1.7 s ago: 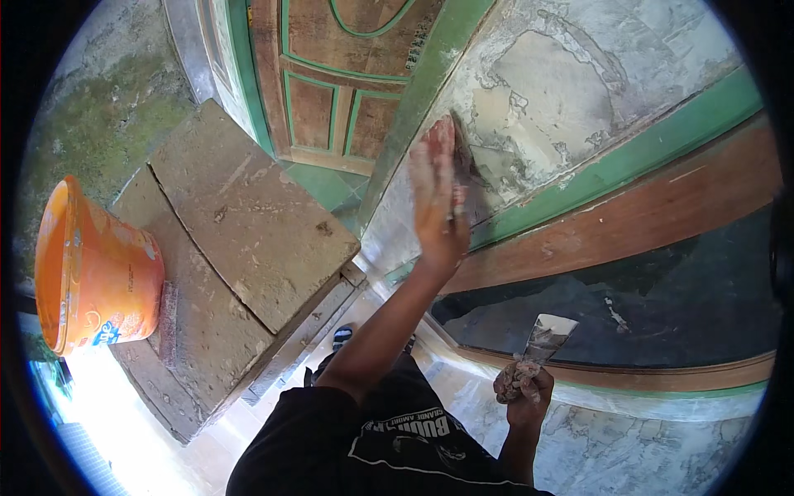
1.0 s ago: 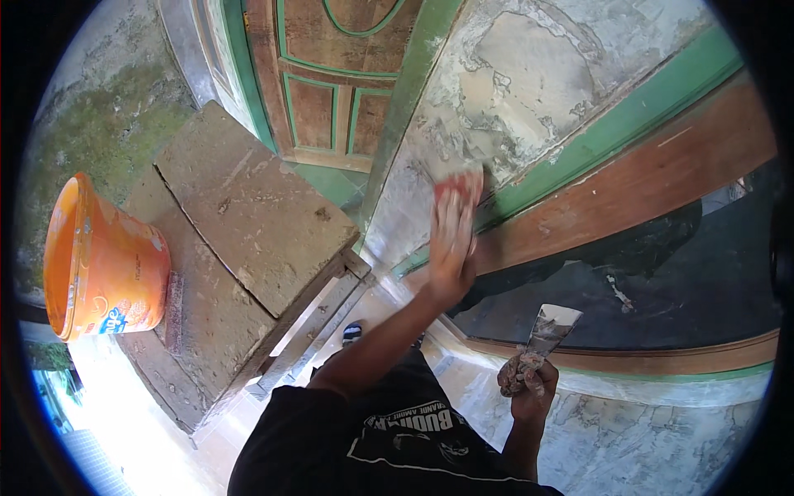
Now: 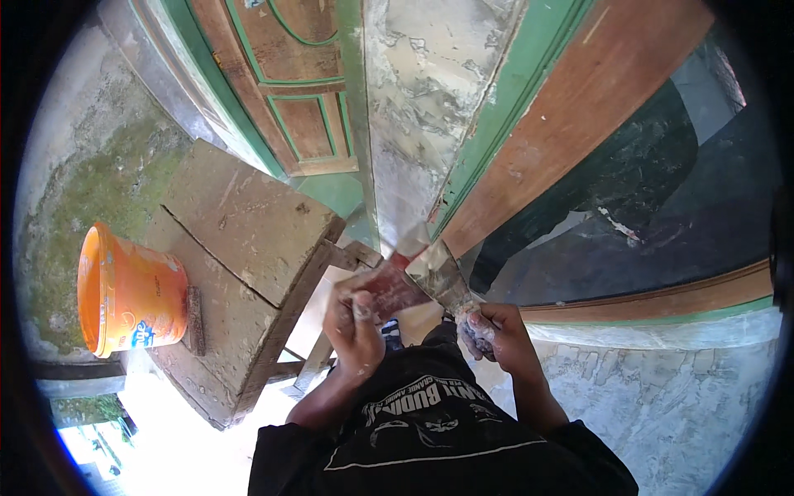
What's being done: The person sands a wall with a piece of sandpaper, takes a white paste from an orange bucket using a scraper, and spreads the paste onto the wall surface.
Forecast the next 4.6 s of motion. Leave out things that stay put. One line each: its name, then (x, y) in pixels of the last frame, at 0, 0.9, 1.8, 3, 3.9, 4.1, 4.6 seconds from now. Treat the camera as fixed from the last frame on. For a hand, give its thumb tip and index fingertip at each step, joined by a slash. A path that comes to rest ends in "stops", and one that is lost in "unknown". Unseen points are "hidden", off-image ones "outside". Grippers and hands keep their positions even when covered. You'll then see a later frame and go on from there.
red plastic spreader: (390, 284) (403, 299) (413, 200) (422, 184) (441, 260) (434, 273) (447, 286)
metal putty knife: (452, 290) (464, 294) (520, 302) (536, 308) (521, 303) (505, 307) (498, 313)
left hand: (360, 294)/(367, 282) (375, 284)/(386, 272) (425, 225)/(401, 208) (447, 212)/(433, 191) (429, 281)/(428, 270) (406, 287)/(408, 277) (431, 298)/(430, 290)
right hand: (468, 315)/(461, 330) (483, 308)/(476, 283) (520, 322)/(516, 315) (542, 328)/(533, 328) (539, 318)/(523, 320) (522, 319)/(509, 332) (517, 322)/(505, 339)

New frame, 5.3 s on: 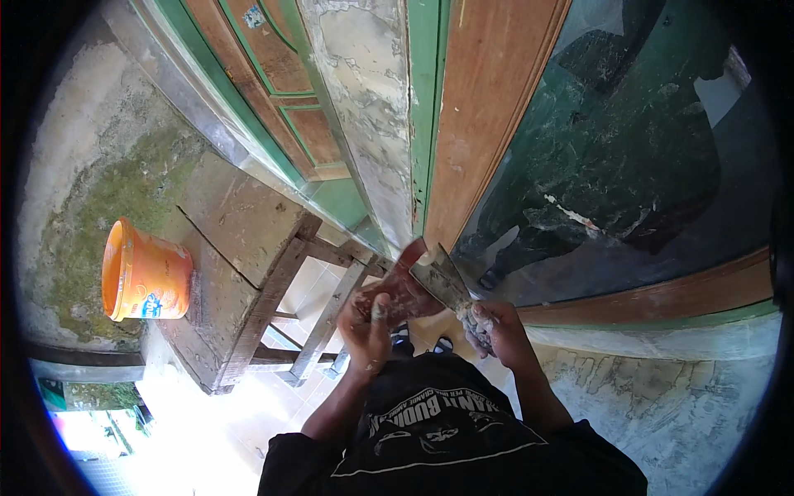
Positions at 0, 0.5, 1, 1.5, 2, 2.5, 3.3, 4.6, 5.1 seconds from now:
red plastic spreader: (399, 290) (394, 312) (400, 261) (381, 201) (379, 194) (398, 187) (375, 223) (364, 232) (386, 205)
metal putty knife: (454, 294) (444, 289) (477, 288) (493, 276) (494, 269) (489, 270) (504, 294) (507, 306) (503, 306)
left hand: (380, 295)/(383, 288) (367, 298)/(376, 291) (371, 255)/(383, 259) (363, 201)/(371, 210) (373, 197)/(385, 209) (417, 202)/(399, 182) (366, 237)/(368, 228) (352, 250)/(368, 220) (403, 210)/(378, 199)
right hand: (475, 304)/(464, 326) (459, 308)/(454, 283) (484, 310)/(483, 295) (495, 303)/(496, 284) (496, 295)/(496, 278) (489, 291)/(491, 279) (506, 322)/(507, 314) (503, 332)/(503, 322) (499, 325)/(505, 330)

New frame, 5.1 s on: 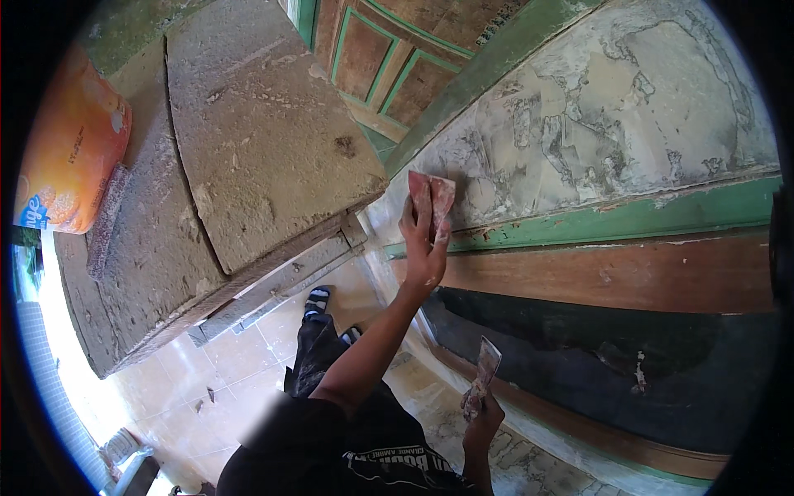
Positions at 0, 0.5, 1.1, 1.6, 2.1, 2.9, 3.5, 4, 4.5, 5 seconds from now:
red plastic spreader: (432, 203) (448, 211) (451, 213) (442, 214) (415, 256) (414, 356) (205, 416) (125, 391) (57, 369) (57, 369)
metal putty knife: (484, 373) (484, 371) (490, 370) (494, 369) (489, 367) (442, 369) (455, 390) (371, 400) (98, 350) hidden
left hand: (449, 223)/(425, 189) (466, 233)/(452, 203) (464, 238)/(451, 204) (459, 237)/(441, 212) (415, 276)/(411, 254) (378, 358)/(378, 341) (182, 417)/(172, 394) (123, 366)/(106, 335) (38, 246)/(37, 215) unknown
right hand: (475, 393)/(471, 394) (476, 392)/(471, 394) (476, 394)/(475, 385) (481, 391)/(478, 386) (488, 387)/(477, 386) (460, 387)/(442, 396) (475, 413)/(447, 409) (388, 441)/(371, 411) (149, 457)/(151, 386) unknown

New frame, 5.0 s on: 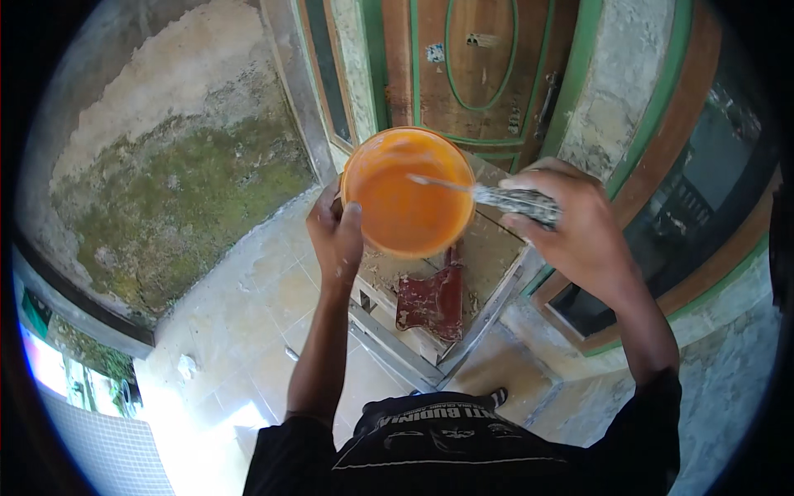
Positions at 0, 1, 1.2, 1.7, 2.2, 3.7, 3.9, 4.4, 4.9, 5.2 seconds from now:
metal putty knife: (481, 195) (439, 233) (427, 277) (419, 269) (416, 258) (447, 235) (416, 248) (408, 235) (398, 240) (392, 245)
orange bucket: (407, 192) (425, 246) (438, 257) (436, 257) (425, 236) (414, 212) (423, 219) (427, 228) (419, 235) (417, 231)
left hand: (353, 200)/(349, 175) (378, 279)/(352, 238) (401, 287)/(368, 246) (393, 300)/(354, 253) (378, 284)/(343, 241) (354, 247)/(326, 215) (363, 247)/(331, 213) (376, 259)/(348, 222) (360, 263)/(331, 231) (354, 257)/(325, 229)
right hand: (521, 222)/(516, 186) (458, 301)/(456, 266) (460, 312)/(454, 286) (450, 310)/(449, 283) (449, 309)/(444, 266) (477, 270)/(467, 240) (449, 286)/(441, 262) (432, 265)/(432, 242) (416, 259)/(412, 243) (416, 267)/(408, 247)

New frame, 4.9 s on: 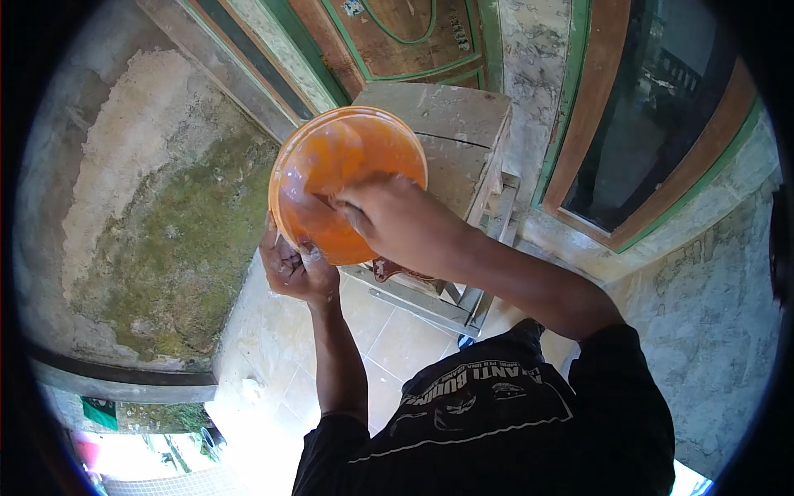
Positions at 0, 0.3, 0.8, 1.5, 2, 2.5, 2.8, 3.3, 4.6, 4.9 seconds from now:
red plastic spreader: (395, 270) (395, 270) (395, 270) (395, 270) (395, 270) (395, 270) (395, 270) (395, 270) (466, 258) (540, 260)
metal putty knife: (330, 198) (325, 206) (338, 204) (354, 167) (369, 180) (365, 220) (367, 187) (379, 124) (511, 192) (546, 200)
orange bucket: (347, 185) (347, 182) (342, 188) (325, 180) (323, 176) (326, 172) (318, 164) (329, 161) stops
left hand: (302, 235)/(272, 215) (297, 231)/(268, 216) (322, 237)/(283, 214) (291, 232)/(264, 224) (286, 224)/(257, 216) (296, 216)/(268, 198) (282, 206)/(265, 191) (273, 164)/(272, 165) (441, 298)/(409, 253) (504, 276)/(506, 252)
right hand: (354, 209)/(348, 195) (357, 217)/(343, 200) (373, 227)/(352, 214) (394, 172)/(380, 162) (436, 160)/(412, 174) (419, 198)/(409, 220) (419, 196)/(409, 219) (432, 145)/(406, 164) (532, 230)/(495, 215) (570, 252)/(534, 234)

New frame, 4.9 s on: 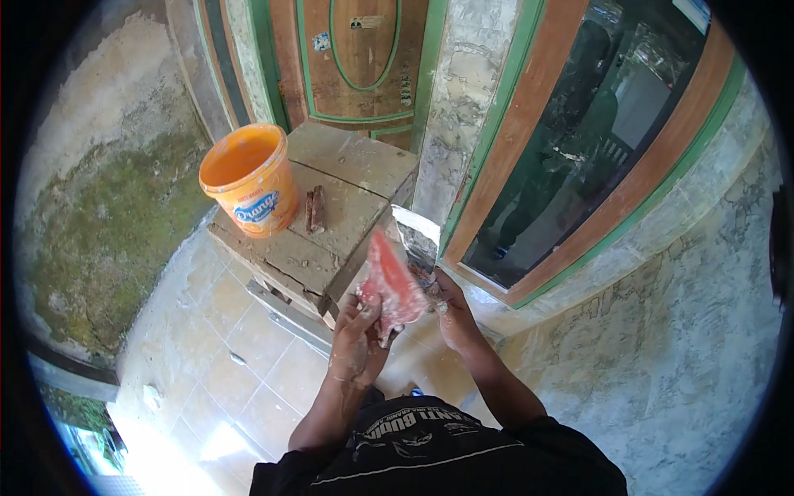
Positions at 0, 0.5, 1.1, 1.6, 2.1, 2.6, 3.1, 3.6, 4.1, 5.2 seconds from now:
red plastic spreader: (392, 285) (429, 300) (466, 301) (468, 307) (530, 345) (510, 326) (468, 283) (464, 321) (436, 307) (512, 314)
metal putty knife: (419, 246) (458, 276) (497, 306) (528, 297) (546, 298) (533, 330) (518, 330) (514, 316) (489, 345) (546, 333)
left hand: (372, 301)/(378, 284) (417, 316)/(417, 294) (450, 308)/(455, 295) (459, 326)/(460, 306) (515, 357)/(508, 339) (498, 341)/(492, 317) (457, 309)/(436, 283) (447, 317)/(445, 289) (422, 299)/(429, 276) (499, 316)/(512, 296)
right hand: (433, 289)/(407, 273) (452, 308)/(448, 285) (492, 318)/(498, 293) (525, 328)/(512, 313) (496, 341)/(507, 326) (544, 344)/(517, 352) (523, 362)/(527, 354) (503, 346)/(511, 333) (502, 370)/(509, 354) (553, 353)/(533, 357)

